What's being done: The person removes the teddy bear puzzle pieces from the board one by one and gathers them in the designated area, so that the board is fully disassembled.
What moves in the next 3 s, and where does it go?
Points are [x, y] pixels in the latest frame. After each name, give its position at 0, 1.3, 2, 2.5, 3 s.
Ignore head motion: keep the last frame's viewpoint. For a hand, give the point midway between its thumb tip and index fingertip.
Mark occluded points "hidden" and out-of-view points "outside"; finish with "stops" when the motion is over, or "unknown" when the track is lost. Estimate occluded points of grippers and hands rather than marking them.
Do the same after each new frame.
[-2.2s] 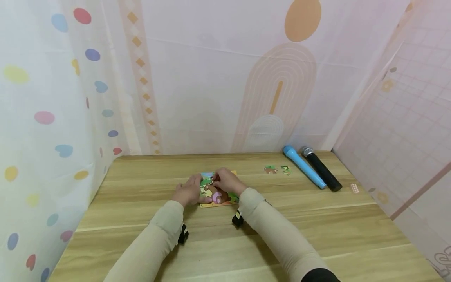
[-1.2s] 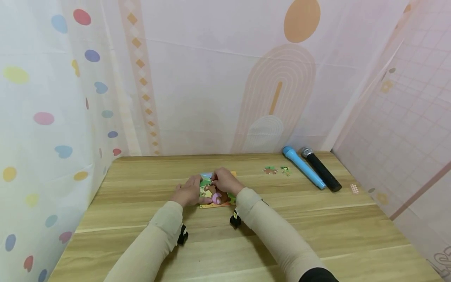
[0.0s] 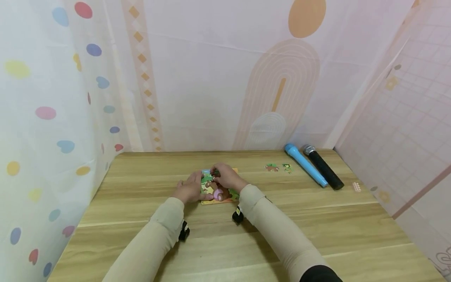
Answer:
blue and green corner puzzle piece: [207, 175] [223, 169] [245, 166] [253, 167] [255, 167]
right hand: [202, 175] [215, 167] [237, 164] [245, 165] [246, 166]

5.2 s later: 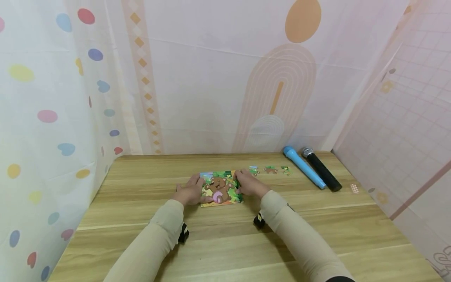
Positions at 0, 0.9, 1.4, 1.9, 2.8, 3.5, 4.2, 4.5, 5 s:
brown and green bear-paw puzzle piece: [231, 184] [231, 185] [231, 184] [233, 183] [234, 182] [234, 181] [241, 180] [249, 180] [270, 182]
right hand: [224, 185] [224, 185] [223, 184] [223, 185] [222, 186] [222, 184] [233, 178] [241, 176] [261, 179]

